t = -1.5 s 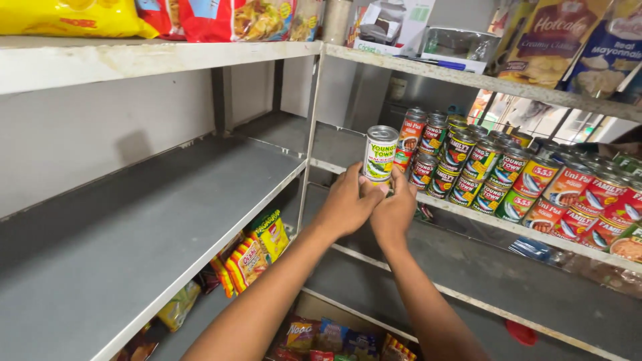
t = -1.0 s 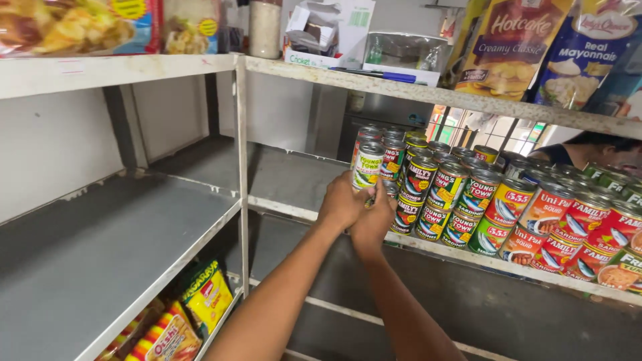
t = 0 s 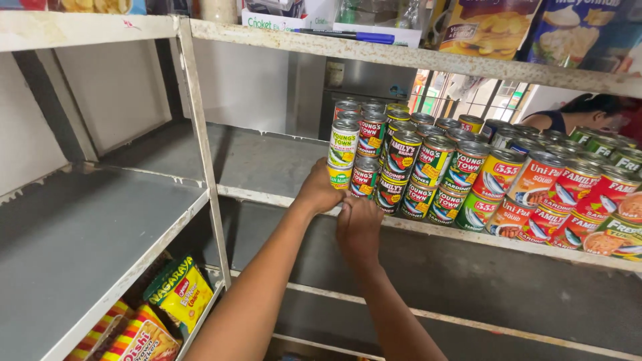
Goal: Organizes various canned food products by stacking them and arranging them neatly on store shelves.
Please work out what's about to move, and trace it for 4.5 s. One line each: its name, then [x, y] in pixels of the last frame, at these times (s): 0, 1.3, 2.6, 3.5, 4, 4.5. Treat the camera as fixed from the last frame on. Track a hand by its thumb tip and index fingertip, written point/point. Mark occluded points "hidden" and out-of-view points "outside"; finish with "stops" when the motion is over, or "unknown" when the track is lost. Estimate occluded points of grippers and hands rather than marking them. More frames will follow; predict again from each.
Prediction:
stacked white Young's Town can and yellow can: [342, 155] [347, 158] hidden [305, 182] stops
small yellow-label can: hidden hidden hidden hidden [269, 271] [357, 162]

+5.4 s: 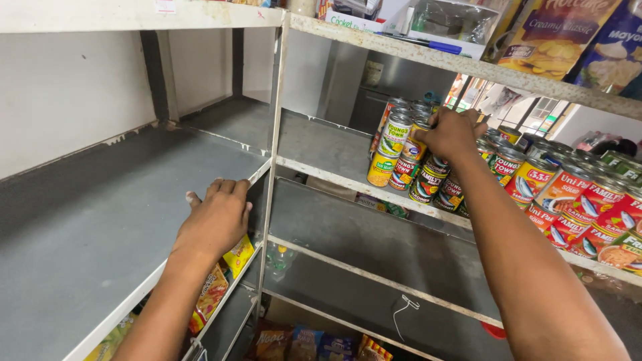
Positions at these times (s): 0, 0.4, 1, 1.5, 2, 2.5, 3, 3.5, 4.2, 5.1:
small yellow-label can: [416, 141] [415, 143] [418, 142] [431, 158] stops
left hand: [247, 206]/[242, 184] [244, 208]/[241, 189] [245, 210]/[241, 189] [245, 208]/[243, 193] [137, 310]/[146, 288] unknown
right hand: [413, 138]/[432, 129] [425, 132]/[425, 126] [431, 130]/[427, 126] [429, 122]/[421, 111] [255, 100]/[245, 90] unknown

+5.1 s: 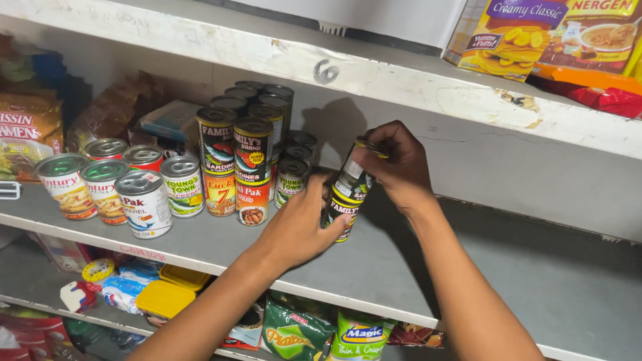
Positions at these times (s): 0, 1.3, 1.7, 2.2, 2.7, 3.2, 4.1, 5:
black Family's sardines can: [341, 218] [341, 217] [340, 213] [396, 250] [480, 293] [474, 299] [526, 359] outside
black Family's sardines can: [359, 170] [355, 171] [352, 186] [431, 233] [541, 279] [547, 268] [630, 331] outside
left hand: [347, 218]/[329, 176] [355, 212]/[330, 200] [349, 223]/[337, 198] [406, 267]/[395, 228] [495, 308]/[482, 251] [503, 304]/[489, 263] [500, 342]/[513, 279] outside
right hand: [361, 151]/[374, 140] [340, 176]/[360, 146] [334, 198]/[369, 157] [414, 247]/[465, 196] [502, 284]/[567, 239] [489, 287]/[500, 263] [524, 341]/[570, 314] outside

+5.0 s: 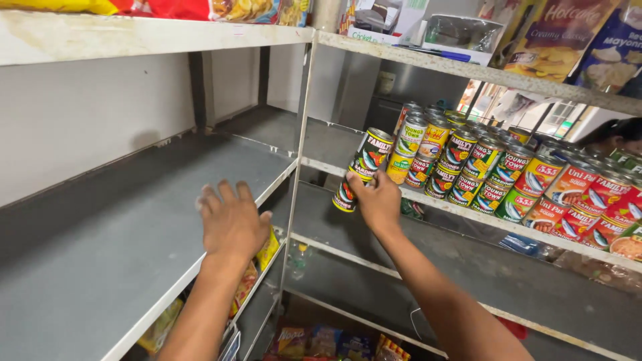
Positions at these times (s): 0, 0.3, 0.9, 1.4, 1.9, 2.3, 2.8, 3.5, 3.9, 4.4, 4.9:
black Family's sardines can: [350, 193] [350, 146] [365, 144] [367, 145] [372, 142] [374, 137] [381, 137] [359, 138] hidden hidden hidden
black Family's sardines can: [370, 154] [364, 112] [375, 119] [379, 118] [381, 120] [383, 116] [390, 117] [384, 114] stops
left hand: [274, 211]/[247, 177] [250, 210]/[238, 190] [252, 207]/[236, 187] [256, 210]/[236, 187] [253, 209]/[236, 186] [252, 206]/[234, 185] [253, 204]/[237, 184] [260, 225]/[246, 203] outside unknown
right hand: [351, 177]/[365, 186] [350, 129]/[365, 136] [361, 133]/[376, 132] [363, 135]/[379, 138] [366, 148]/[384, 139] [349, 151]/[363, 143] [352, 153]/[369, 147] [304, 156]/[307, 152] [141, 301]/[140, 286] unknown

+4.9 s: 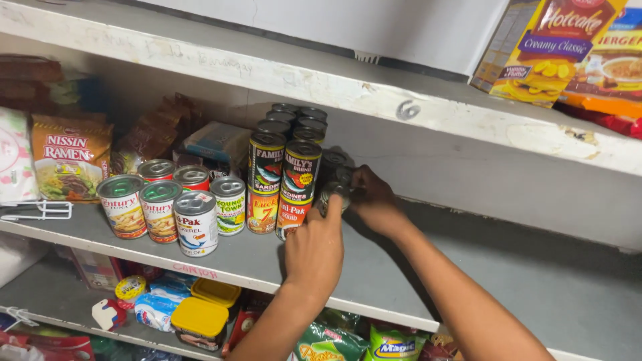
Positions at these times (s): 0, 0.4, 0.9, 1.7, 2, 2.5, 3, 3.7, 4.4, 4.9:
white Young's Town mackerel can: [334, 201] [355, 212] [358, 214] [356, 220] [359, 226] [369, 240] [546, 295] outside outside outside
white Young's Town mackerel can: [343, 178] [382, 165] [372, 177] [366, 177] [370, 186] [380, 199] [583, 248] outside outside outside
left hand: [327, 226]/[329, 205] [354, 214]/[351, 204] [373, 213]/[350, 193] [371, 214]/[354, 198] [364, 227]/[348, 202] [359, 242]/[355, 210] [534, 289]/[526, 251] outside outside outside
right hand: [352, 197]/[358, 185] [384, 167]/[403, 150] [374, 184]/[383, 150] [364, 186]/[373, 145] [355, 212]/[379, 194] [359, 225]/[379, 221] [531, 273]/[553, 265] outside outside outside

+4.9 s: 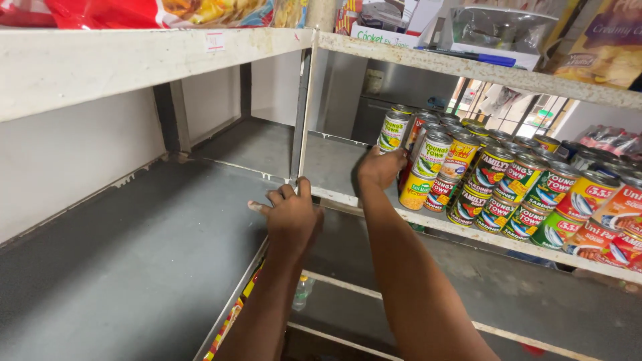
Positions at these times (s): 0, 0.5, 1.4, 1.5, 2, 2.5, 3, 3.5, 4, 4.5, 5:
white Young's Town mackerel can: [385, 160] [384, 157] [386, 157] [386, 158] [395, 175] hidden hidden hidden hidden hidden hidden
white Young's Town mackerel can: [392, 131] [393, 129] [394, 128] [394, 129] [405, 137] hidden hidden hidden hidden hidden hidden
left hand: [320, 211]/[297, 180] [319, 213]/[296, 185] [318, 215]/[291, 187] [315, 215]/[291, 188] [284, 269]/[264, 244] unknown
right hand: [376, 147]/[401, 150] [367, 161]/[393, 161] [359, 176]/[383, 164] [362, 171]/[379, 163] [327, 181]/[331, 172] unknown

